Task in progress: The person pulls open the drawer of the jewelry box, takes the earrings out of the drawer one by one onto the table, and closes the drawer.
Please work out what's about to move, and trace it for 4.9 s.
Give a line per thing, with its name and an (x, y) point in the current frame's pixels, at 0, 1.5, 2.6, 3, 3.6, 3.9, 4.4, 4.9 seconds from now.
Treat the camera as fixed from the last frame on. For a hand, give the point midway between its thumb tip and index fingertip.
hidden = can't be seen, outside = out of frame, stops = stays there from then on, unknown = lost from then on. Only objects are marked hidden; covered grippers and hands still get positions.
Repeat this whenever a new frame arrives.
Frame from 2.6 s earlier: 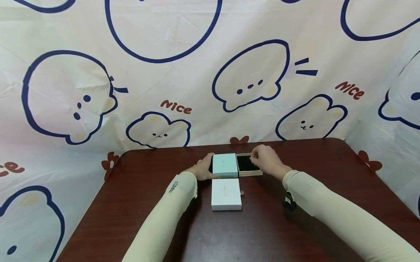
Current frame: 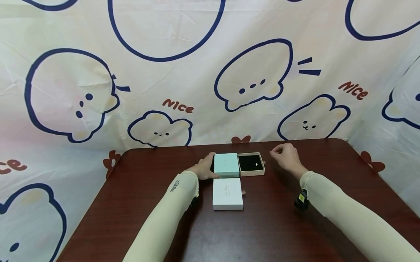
small earring: (270, 153) (275, 156) stops
right hand: (268, 153) (273, 157) stops

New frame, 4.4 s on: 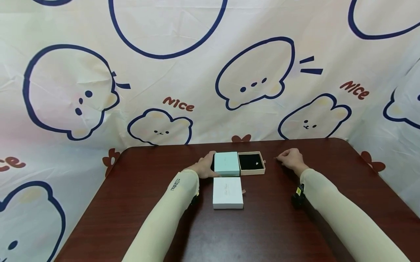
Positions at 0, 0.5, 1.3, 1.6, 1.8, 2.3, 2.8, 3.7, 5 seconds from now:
right hand: (274, 158) (274, 158) (276, 155) (278, 153) (277, 151) (272, 147) (265, 148) (257, 153) (254, 157)

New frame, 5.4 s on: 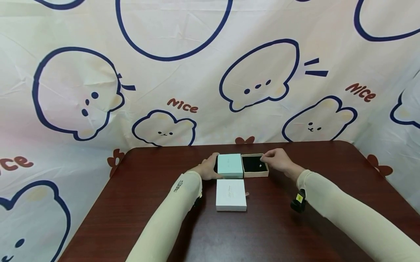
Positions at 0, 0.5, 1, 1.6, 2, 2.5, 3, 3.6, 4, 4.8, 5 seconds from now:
right hand: (257, 160) (257, 163) (258, 165) stops

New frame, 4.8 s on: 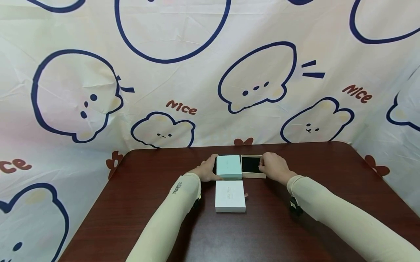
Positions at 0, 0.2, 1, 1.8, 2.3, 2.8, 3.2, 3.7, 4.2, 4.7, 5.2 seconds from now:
small earring: hidden hidden hidden (263, 160) (267, 158) (269, 157) (271, 156) (274, 156) (276, 157) (278, 159) (278, 161)
right hand: (258, 169) (258, 167) (258, 166) (260, 161) (264, 159) (267, 158) (269, 157) (272, 157) (275, 158) stops

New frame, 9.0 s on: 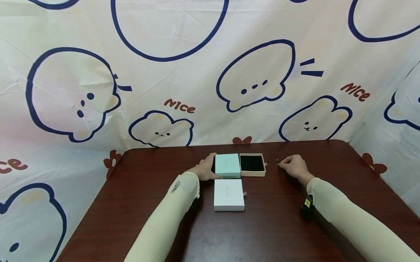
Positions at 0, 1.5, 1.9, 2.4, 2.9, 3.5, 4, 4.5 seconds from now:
right hand: (276, 166) (277, 159) (272, 159) (268, 160) (265, 162) (263, 164) stops

